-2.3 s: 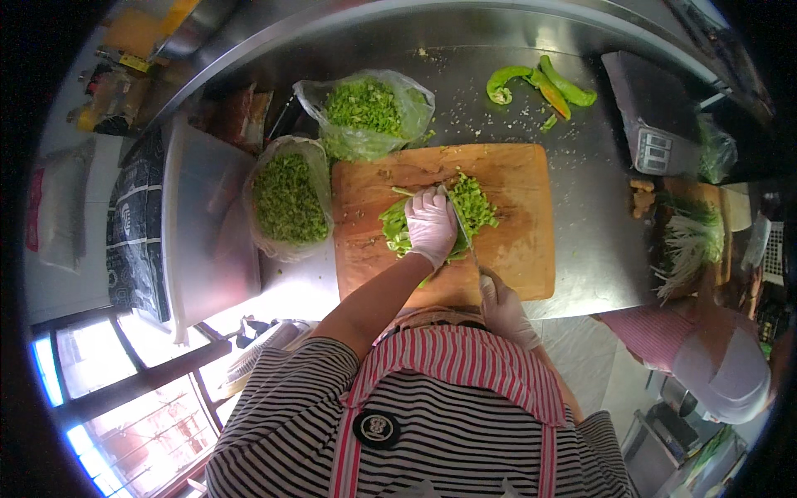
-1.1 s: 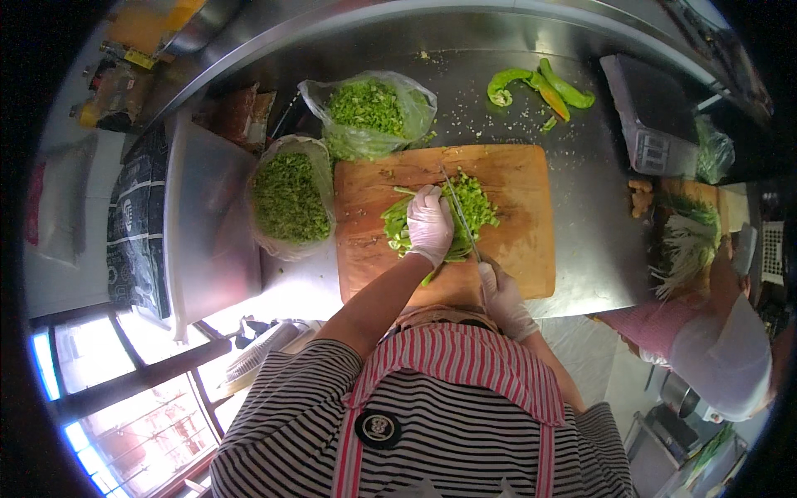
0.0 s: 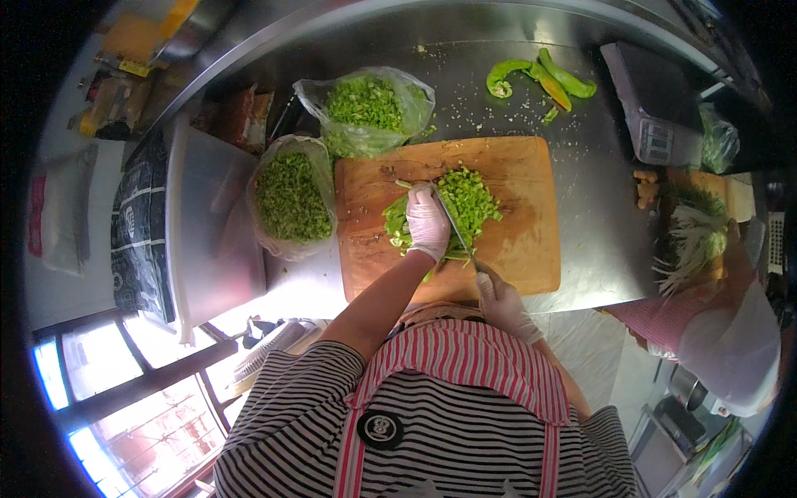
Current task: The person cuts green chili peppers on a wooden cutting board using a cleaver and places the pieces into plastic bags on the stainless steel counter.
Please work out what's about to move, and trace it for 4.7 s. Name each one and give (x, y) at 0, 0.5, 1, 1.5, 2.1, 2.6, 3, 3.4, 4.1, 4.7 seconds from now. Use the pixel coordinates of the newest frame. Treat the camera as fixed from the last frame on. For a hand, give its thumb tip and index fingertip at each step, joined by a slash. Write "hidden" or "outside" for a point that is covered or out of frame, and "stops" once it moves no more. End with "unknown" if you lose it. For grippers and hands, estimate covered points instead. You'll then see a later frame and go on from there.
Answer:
steel cleaver with black handle: (457, 232) (449, 215) (503, 206) (508, 225) (525, 232) (513, 241) (491, 247) (459, 235) (482, 225) (459, 212)
bunch of green chili pepper strips: (420, 228) (419, 228) (435, 234) (434, 233) (423, 226) (423, 226) (435, 235) (423, 228) stops
left hand: (433, 196)/(430, 187) (435, 203)/(433, 190) (439, 177)/(438, 163) (441, 196)/(434, 174) (483, 268)/(489, 248) (461, 267)/(474, 245) (439, 192)/(428, 172) (446, 202)/(430, 180) (439, 206)/(425, 183) (439, 205)/(427, 185)
right hand: (480, 278)/(476, 266) (466, 252)/(469, 249) (511, 251)/(505, 247) (508, 266)/(510, 258) (520, 269)/(515, 265) (489, 275)/(487, 279) (437, 271)/(443, 266) (397, 252)/(415, 245) (441, 288)/(446, 272) (476, 252)/(478, 254)

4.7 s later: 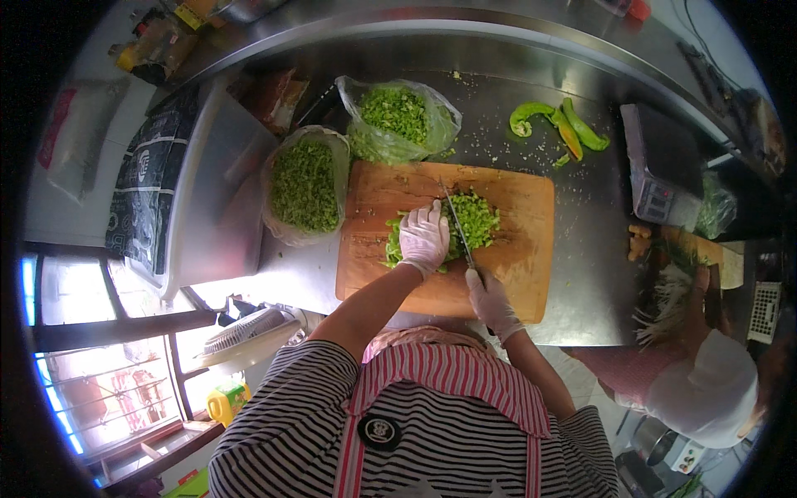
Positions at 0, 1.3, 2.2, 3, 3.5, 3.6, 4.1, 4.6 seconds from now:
steel cleaver with black handle: (460, 232) (448, 248) (446, 247) (444, 236) (445, 252) (445, 242) (447, 230) (444, 247)
right hand: (469, 272)/(470, 274) (467, 291)/(469, 285) (459, 284)/(460, 283) (456, 271)/(461, 278) (460, 285)/(458, 288) (456, 277)/(457, 281) (460, 268)/(460, 278) (461, 288)/(459, 286)

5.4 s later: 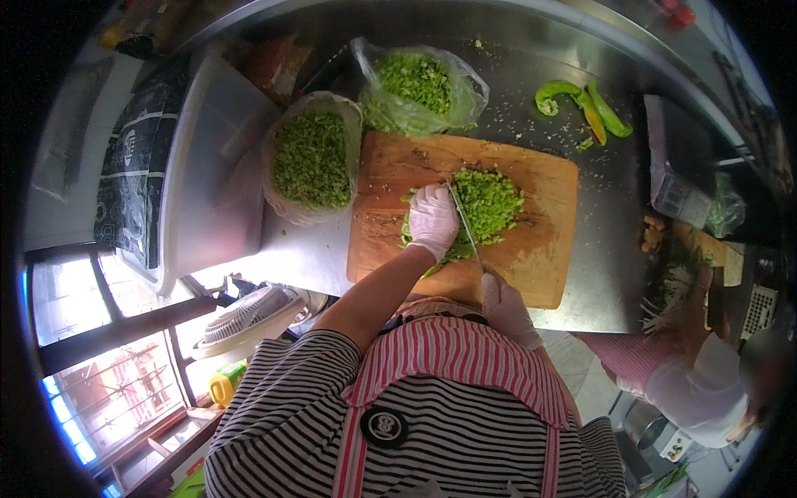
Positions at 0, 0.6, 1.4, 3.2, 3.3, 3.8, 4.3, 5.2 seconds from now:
steel cleaver with black handle: (466, 232) (466, 231) (466, 230) (463, 209) (464, 209) (472, 215) (470, 219) (455, 228)
left hand: (444, 200)/(443, 193) (444, 200)/(442, 191) (441, 201)/(440, 191) (456, 216)/(434, 170) (453, 210)/(433, 169) (437, 189)/(433, 172) (442, 185)/(435, 181) (438, 202)/(432, 183)
right hand: (486, 274)/(482, 281) (486, 274)/(482, 278) (485, 274)/(482, 280) (479, 248)/(480, 263) (478, 249)/(480, 264) (489, 255)/(486, 264) (487, 261)/(478, 267) (476, 279)/(474, 274)

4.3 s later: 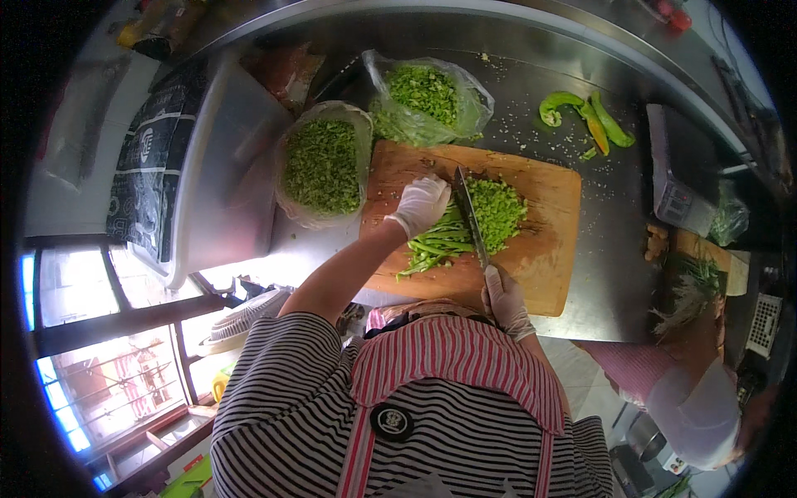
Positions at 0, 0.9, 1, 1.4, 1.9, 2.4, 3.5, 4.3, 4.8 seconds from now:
steel cleaver with black handle: (474, 227) (459, 235) (458, 234) (457, 227) (469, 223) (472, 216) (462, 218) (462, 216) (457, 226)
left hand: (448, 193)/(442, 190) (444, 210)/(439, 191) (443, 211)/(439, 193) (443, 214)/(440, 200) (448, 206)/(440, 191) (449, 205)/(440, 190) (445, 209)/(441, 199) (445, 206)/(441, 196) (440, 212)/(439, 201)
right hand: (490, 267)/(482, 273) (479, 284)/(477, 280) (476, 284)/(475, 278) (469, 267)/(473, 267) (487, 265)/(484, 270) (490, 250)/(489, 280) (475, 259)/(479, 269) (476, 251)/(477, 263) (468, 262)/(470, 275)

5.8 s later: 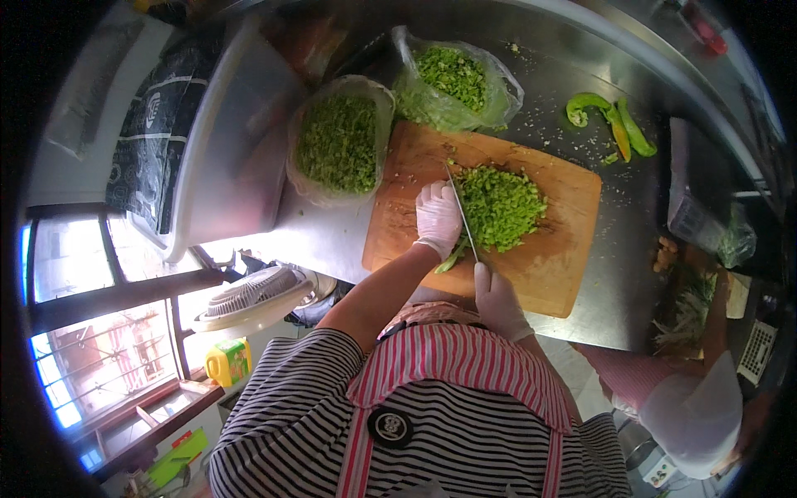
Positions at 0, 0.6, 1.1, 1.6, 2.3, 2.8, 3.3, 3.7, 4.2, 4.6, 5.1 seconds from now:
steel cleaver with black handle: (464, 222) (468, 227) (471, 212) (466, 210) (466, 219) (466, 210) (461, 201) (464, 219) (468, 204) (483, 207) (485, 207)
bunch of green chili pepper strips: (445, 229) (445, 231) (445, 227) (447, 229) (444, 232) (445, 229) (443, 229) (442, 230) (449, 229) (461, 229) (462, 221)
left hand: (451, 199)/(449, 187) (448, 197)/(447, 187) (450, 192)/(448, 183) (451, 193)/(446, 184) (447, 197)/(443, 188) (446, 196)/(443, 187) (446, 196)/(443, 188) (443, 195)/(441, 188) (453, 194)/(449, 185) (479, 239)/(461, 194) (476, 243)/(460, 180)
right hand: (477, 263)/(479, 268) (480, 267)/(480, 279) (488, 255)/(484, 276) (477, 250)/(475, 264) (481, 260)/(477, 277) (485, 250)/(479, 274) (478, 238)/(474, 260) (484, 256)/(477, 283) (487, 240)/(482, 264) (501, 240)/(497, 266) (497, 246)/(496, 267)

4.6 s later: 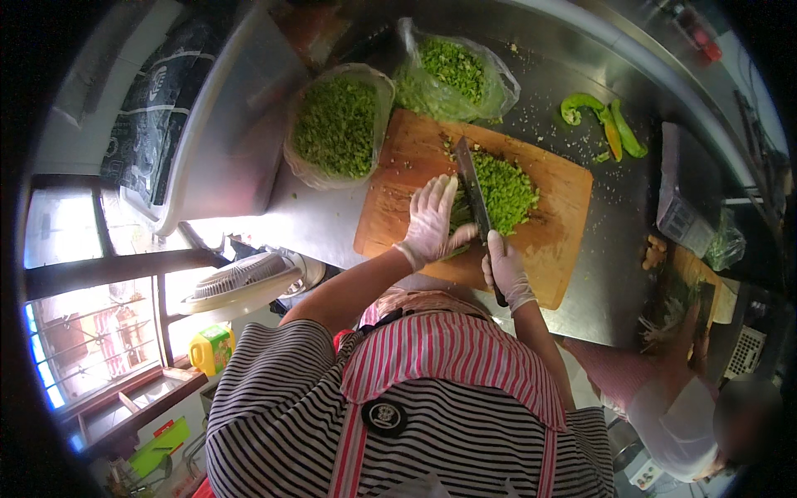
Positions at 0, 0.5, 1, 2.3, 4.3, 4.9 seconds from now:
steel cleaver with black handle: (476, 197) (477, 197) (473, 200) (468, 197) (463, 204) (460, 191)
left hand: (470, 228)/(454, 184) (467, 232)/(453, 170) (455, 190)/(450, 174) (454, 193)/(450, 183) (444, 194)/(443, 186) (451, 198)/(442, 176)
right hand: (493, 229)/(488, 255) (488, 234)/(486, 256) (483, 239)/(479, 245) (475, 239)/(477, 248) (478, 244)/(473, 259) (472, 225)/(468, 241)

